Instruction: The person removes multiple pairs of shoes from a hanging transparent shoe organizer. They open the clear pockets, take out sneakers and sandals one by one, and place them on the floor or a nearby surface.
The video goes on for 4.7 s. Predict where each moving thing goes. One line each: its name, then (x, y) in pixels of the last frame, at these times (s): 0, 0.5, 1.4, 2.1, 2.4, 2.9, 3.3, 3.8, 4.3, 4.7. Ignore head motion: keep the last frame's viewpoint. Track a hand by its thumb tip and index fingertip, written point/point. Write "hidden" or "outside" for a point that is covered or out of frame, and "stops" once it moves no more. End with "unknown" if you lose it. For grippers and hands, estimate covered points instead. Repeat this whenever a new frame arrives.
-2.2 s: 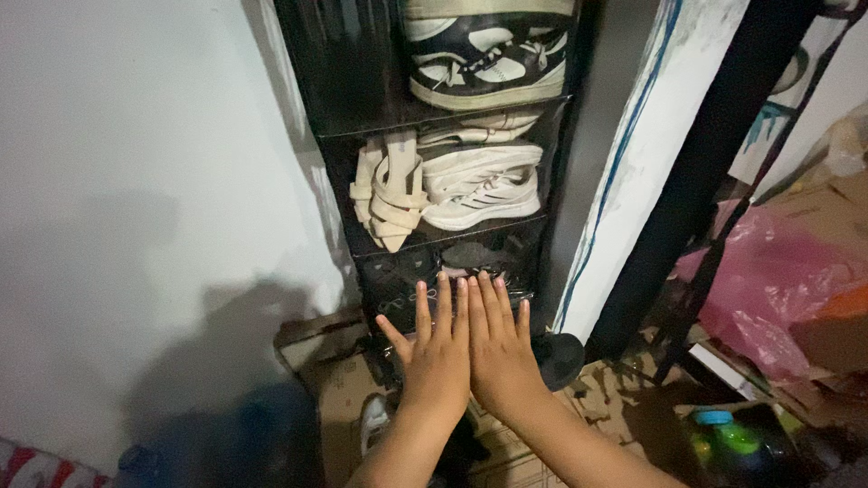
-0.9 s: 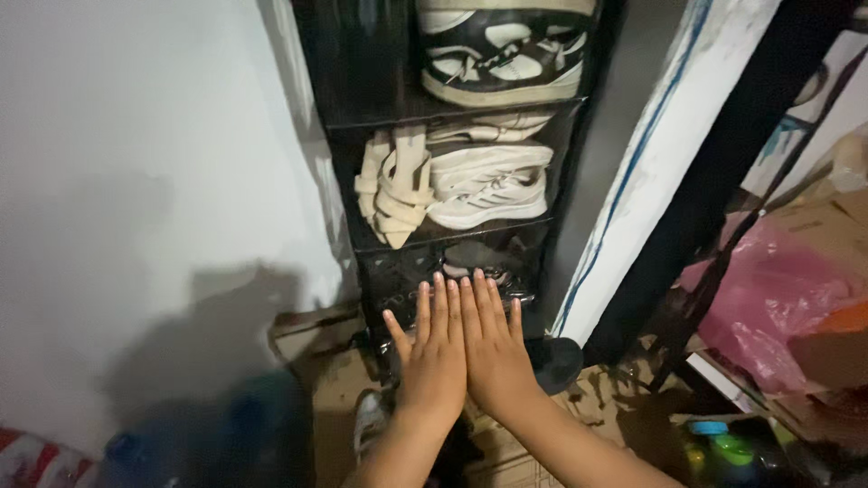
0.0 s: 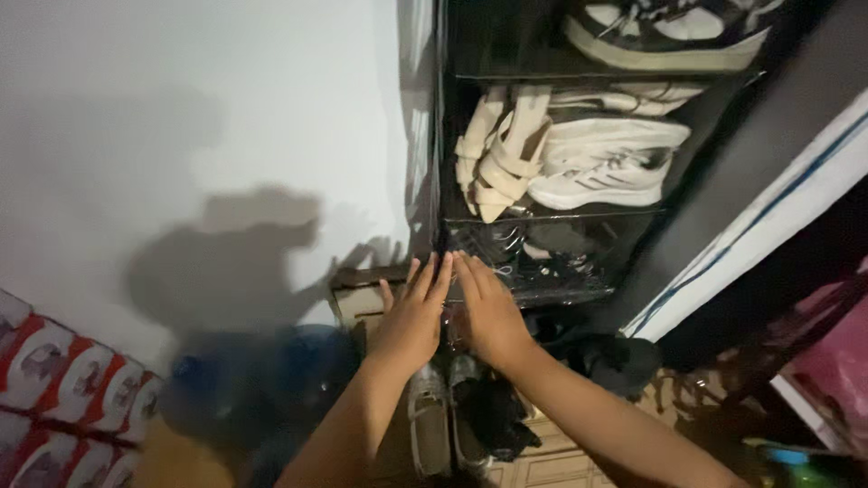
black hanging shoe organizer with clear zippered cover: (583, 108) (566, 138) (557, 158) (546, 152) (540, 145) (550, 131) (568, 124) (567, 124) (572, 127) (568, 136)
left hand: (434, 315)/(448, 256) (424, 328)/(419, 306) (439, 321)/(438, 315) (434, 321)/(430, 320) (433, 319)/(418, 304) (427, 291)/(424, 275) (440, 270)/(423, 253) (429, 259)/(423, 248) (438, 236)/(427, 226) (429, 196)/(426, 176)
right hand: (459, 311)/(458, 254) (439, 319)/(435, 309) (429, 319)/(429, 308) (432, 290)/(426, 279) (428, 293)/(423, 281) (426, 268)/(422, 253) (423, 253)/(419, 231) (425, 231)/(421, 211) (430, 188)/(426, 167) (418, 165)/(415, 142)

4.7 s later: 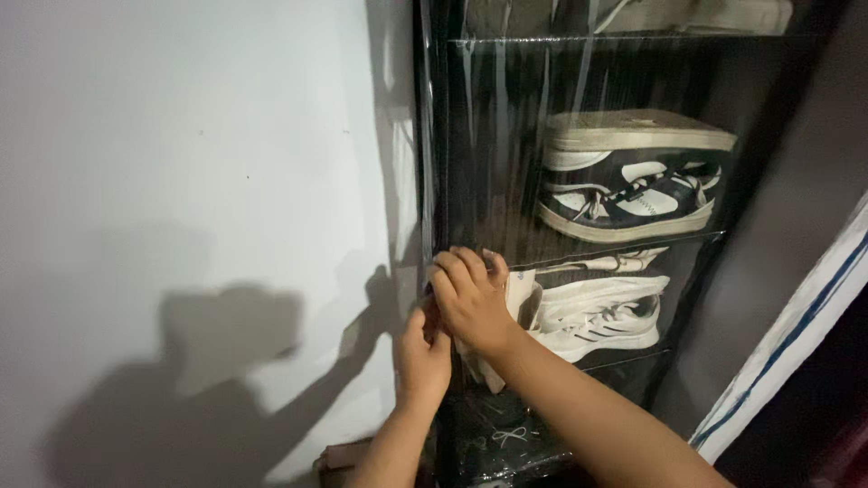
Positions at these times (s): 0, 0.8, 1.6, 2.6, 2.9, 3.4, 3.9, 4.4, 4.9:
black hanging shoe organizer with clear zippered cover: (576, 251) (587, 219) (623, 114) (632, 21) (619, 34) (596, 22) (621, 36) (629, 36) (633, 49)
left hand: (445, 324)/(439, 303) (433, 239)/(432, 205) (443, 84)/(444, 63) outside outside (441, 1)/outside outside outside outside
right hand: (436, 289)/(434, 265) (427, 187)/(423, 164) (443, 19)/outside outside outside outside outside outside outside

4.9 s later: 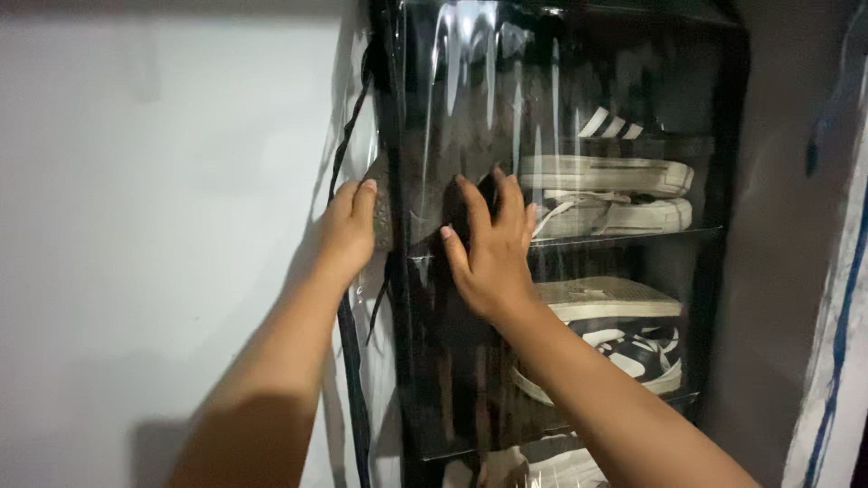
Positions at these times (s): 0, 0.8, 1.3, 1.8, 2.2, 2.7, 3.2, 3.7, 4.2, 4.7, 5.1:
black sneaker with three white stripes: (441, 169) (334, 280) (346, 472) outside outside outside outside outside outside hidden hidden
black hanging shoe organizer with clear zippered cover: (556, 305) (589, 364) outside stops
left hand: (369, 180)/(371, 186) (246, 292)/(251, 295) (277, 487)/(246, 461) outside outside outside outside outside outside outside outside
right hand: (447, 231)/(464, 179) (432, 281)/(446, 229) (368, 437)/(386, 377) outside outside outside outside outside outside outside outside

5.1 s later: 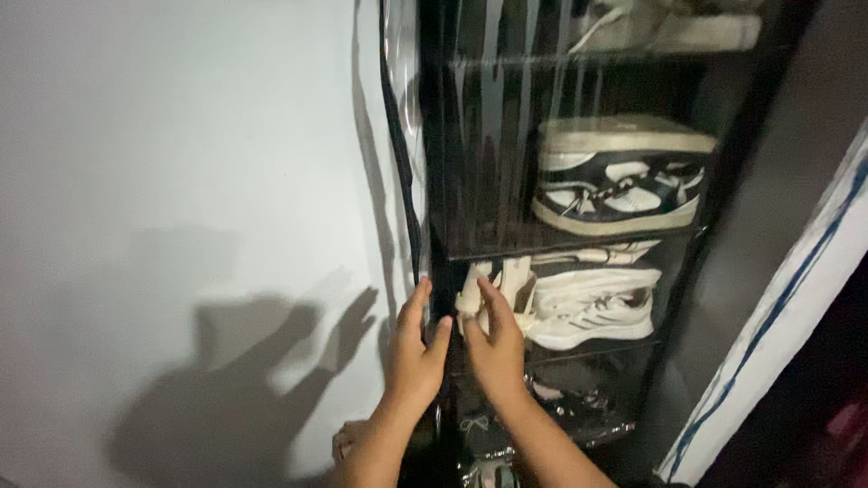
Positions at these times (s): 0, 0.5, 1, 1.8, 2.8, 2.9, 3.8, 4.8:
black sneaker with three white stripes: hidden outside outside outside outside outside outside (375, 10)
black hanging shoe organizer with clear zippered cover: (570, 230) (570, 230) (570, 230) (559, 83) (575, 54) (566, 52) (568, 82) (547, 211)
left hand: (447, 320)/(422, 279) (485, 164)/(462, 108) (480, 34)/outside outside outside outside outside (363, 55)/(327, 28)
right hand: (467, 317)/(481, 277) (501, 164)/(522, 112) (529, 51)/outside outside outside outside outside (470, 96)/(491, 25)

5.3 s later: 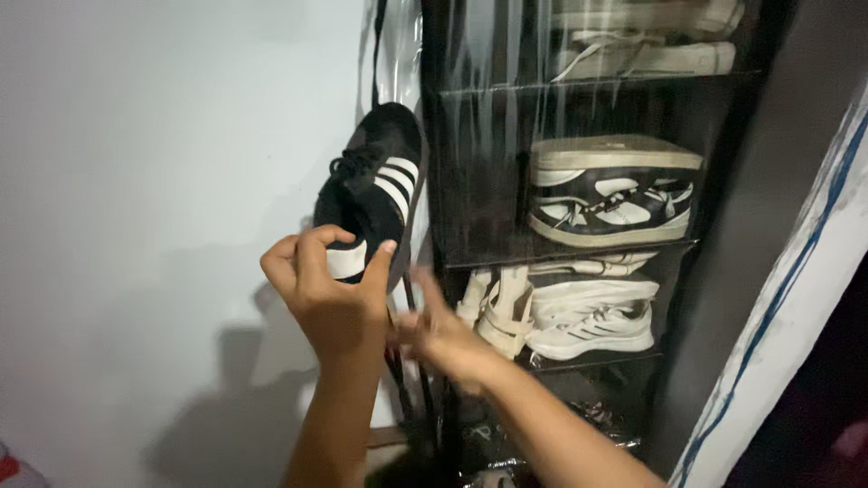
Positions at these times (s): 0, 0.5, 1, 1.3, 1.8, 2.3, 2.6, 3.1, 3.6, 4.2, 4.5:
black sneaker with three white stripes: (372, 197) (394, 293) (404, 398) (403, 430) (410, 467) outside outside outside outside outside hidden
left hand: (390, 250)/(351, 242) (408, 354)/(363, 347) (407, 446)/(385, 422) (403, 474)/(386, 444) outside outside outside outside outside outside/(455, 461) (466, 439)/(467, 395)
right hand: (396, 333)/(414, 274) (476, 326)/(477, 323) (404, 314)/(396, 314) (403, 432)/(395, 425) outside outside outside outside outside outside/(464, 453) (471, 433)/(479, 389)

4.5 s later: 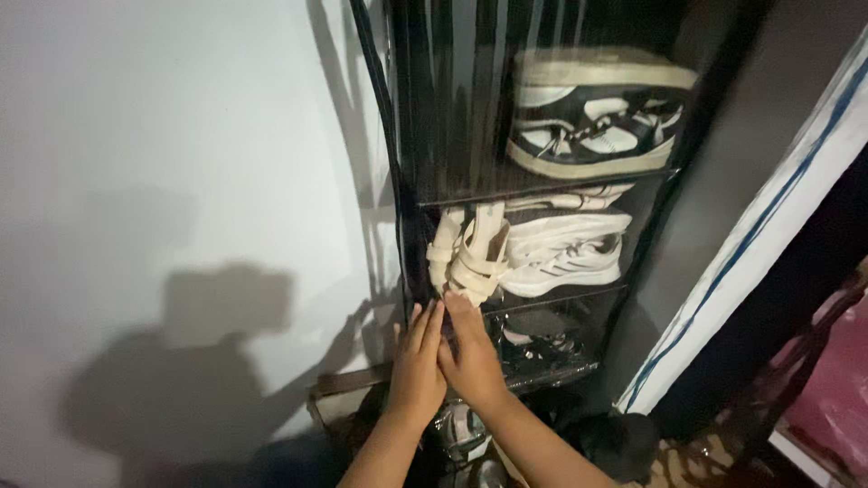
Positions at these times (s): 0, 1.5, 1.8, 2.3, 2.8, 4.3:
black hanging shoe organizer with clear zippered cover: (536, 190) (536, 190) (540, 72) (550, 22) (544, 7) (554, 48)
left hand: (437, 345)/(437, 302) outside outside outside outside outside
right hand: (442, 339)/(450, 295) outside outside outside outside outside

